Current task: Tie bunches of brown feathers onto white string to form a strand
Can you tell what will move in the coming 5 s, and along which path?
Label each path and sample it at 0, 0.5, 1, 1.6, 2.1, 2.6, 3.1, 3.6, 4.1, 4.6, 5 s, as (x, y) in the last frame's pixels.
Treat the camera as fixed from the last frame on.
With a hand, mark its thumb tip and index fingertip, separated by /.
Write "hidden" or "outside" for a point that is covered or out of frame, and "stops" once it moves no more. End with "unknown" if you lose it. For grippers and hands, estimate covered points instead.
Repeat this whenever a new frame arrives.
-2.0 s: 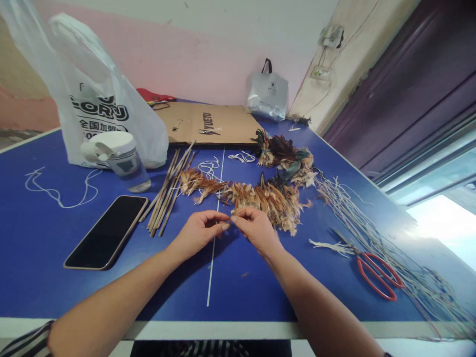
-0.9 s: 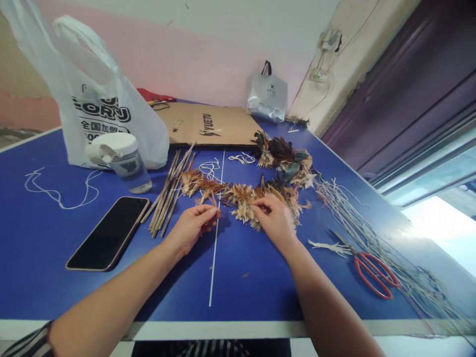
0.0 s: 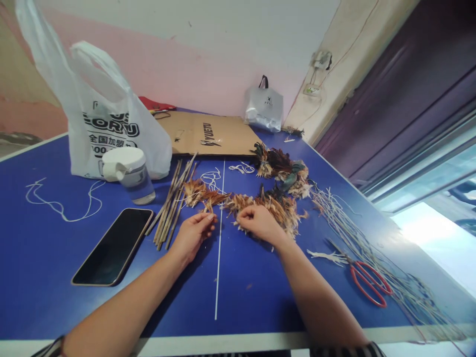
small bunch of brown feathers: (209, 209) (222, 218) (223, 219) (224, 218) (224, 219) (225, 221) (225, 221) (225, 223) (224, 224) (223, 226) (210, 205)
left hand: (216, 216)/(216, 217) (225, 224)/(226, 228) (226, 226)/(227, 229) (221, 221)/(223, 221) (226, 226)/(227, 228) (227, 228)/(228, 230) (226, 226)/(227, 227) (227, 229)/(228, 231) (229, 233)/(227, 236) (229, 235)/(226, 237) (212, 214)/(212, 212)
right hand: (239, 220)/(238, 222) (248, 225)/(247, 225) (240, 220)/(238, 222) (232, 218)/(231, 220) (235, 216)/(237, 218) (234, 217)/(238, 217) (232, 220)/(232, 218) (228, 225)/(229, 225) (227, 227)/(226, 224) (228, 226)/(226, 224) (233, 206)/(232, 208)

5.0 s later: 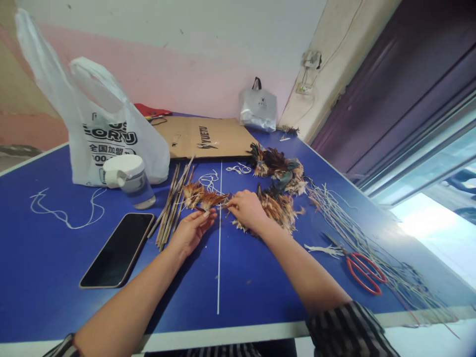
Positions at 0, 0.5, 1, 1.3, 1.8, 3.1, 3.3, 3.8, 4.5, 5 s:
small bunch of brown feathers: (208, 206) (202, 205) (217, 213) (219, 221) (223, 226) (223, 228) (223, 229) (224, 229) (208, 213) (209, 214)
left hand: (211, 215)/(211, 213) (207, 212)/(208, 210) (222, 223)/(219, 225) (225, 230)/(226, 229) (226, 234)/(227, 234) (226, 236)/(223, 236) (226, 237)/(224, 239) (229, 241)/(226, 238) (219, 223)/(219, 222) (218, 224)/(220, 223)
right hand: (230, 206)/(230, 208) (231, 207)/(230, 207) (246, 210)/(248, 210) (235, 219)/(234, 218) (234, 222)/(229, 223) (232, 235)/(233, 239) (231, 236)/(233, 240) (229, 237)/(230, 240) (238, 205)/(237, 205) (234, 198)/(233, 199)

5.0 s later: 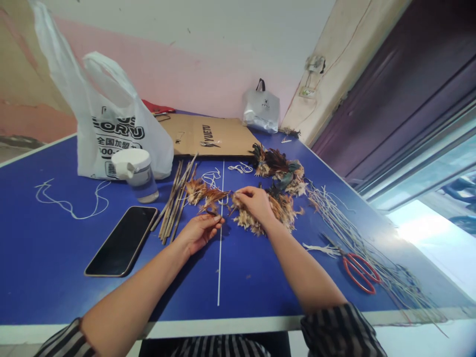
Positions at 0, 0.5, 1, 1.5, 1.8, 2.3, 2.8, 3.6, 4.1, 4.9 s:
small bunch of brown feathers: (211, 210) (221, 217) (221, 219) (222, 215) (226, 221) (224, 216) (207, 203) (213, 204) (215, 197) (219, 208)
looped white string: (211, 178) (211, 178) (211, 178) (211, 178) (211, 178) (211, 178) (211, 178) (222, 193) (225, 209) (225, 209)
left hand: (220, 220)/(221, 219) (227, 227)/(229, 225) (228, 231)/(228, 230) (227, 225)/(228, 222) (232, 231)/(232, 231) (227, 226)/(227, 228) (213, 213)/(214, 212) (215, 214)/(217, 212) (217, 202)/(219, 200) (225, 222)/(226, 218)
right hand: (236, 195)/(235, 196) (239, 214)/(232, 211) (231, 227)/(225, 221) (236, 219)/(233, 217) (232, 224)/(230, 224) (234, 217)/(232, 217) (220, 202)/(222, 200) (229, 206)/(230, 207) (254, 205)/(258, 208) (232, 226)/(228, 225)

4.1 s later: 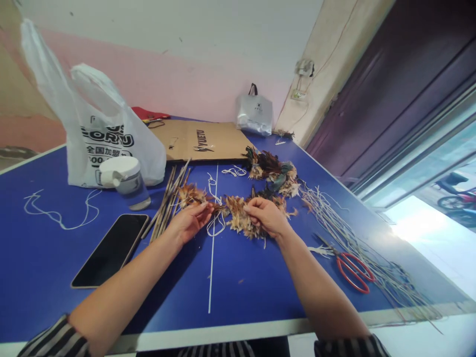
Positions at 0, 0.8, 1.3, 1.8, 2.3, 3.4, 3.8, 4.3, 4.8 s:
small bunch of brown feathers: (206, 201) (208, 212) (201, 204) (195, 204) (197, 207) (221, 225) (208, 217) stops
looped white string: (216, 213) (216, 213) (215, 208) (220, 164) (215, 171) (219, 169) stops
left hand: (208, 207)/(210, 205) (215, 226)/(216, 223) (202, 211)/(202, 210) (198, 211)/(198, 209) (198, 212)/(198, 209) (224, 240)/(224, 236) (217, 229)/(219, 228) stops
right hand: (244, 208)/(248, 211) (220, 230)/(216, 229) (217, 197)/(220, 196) (218, 150)/(220, 153) (210, 149)/(213, 150) (221, 233)/(220, 231) (244, 210)/(241, 208) (235, 217)/(243, 220) (244, 217)/(246, 223)

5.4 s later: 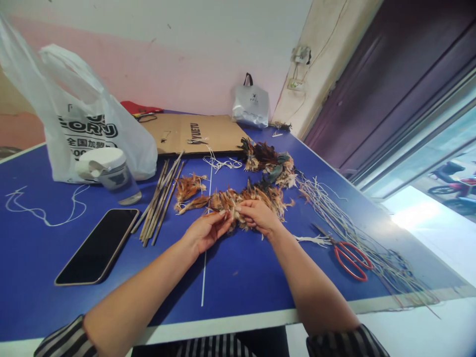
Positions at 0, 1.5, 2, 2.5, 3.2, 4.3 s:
left hand: (226, 214)/(228, 212) (229, 221)/(228, 221) (225, 213)/(226, 212) (227, 217)/(227, 215) (233, 222)/(231, 225) (222, 213)/(225, 213)
right hand: (236, 209)/(238, 212) (229, 212)/(228, 213) (227, 213)/(226, 216) (228, 217)/(226, 220) (226, 215)/(225, 217) (239, 205)/(239, 207)

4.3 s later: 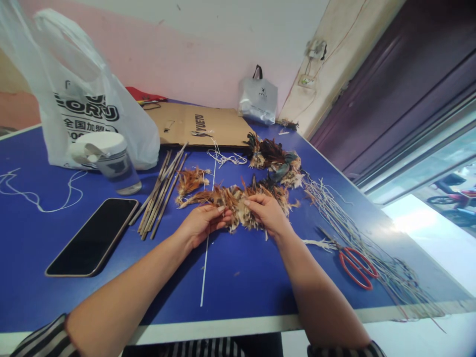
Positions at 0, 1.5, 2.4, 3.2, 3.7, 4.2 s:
small bunch of brown feathers: (221, 201) (223, 202) (228, 204) stops
left hand: (227, 209)/(229, 210) (227, 211)/(228, 210) (230, 216)/(232, 214) (238, 220)/(237, 221) (230, 214)/(232, 215) (234, 217)/(235, 217)
right hand: (245, 202)/(245, 204) (250, 215)/(252, 219) (234, 215)/(233, 221) (237, 212)/(238, 216) (229, 225)/(231, 201) (228, 226)/(231, 202)

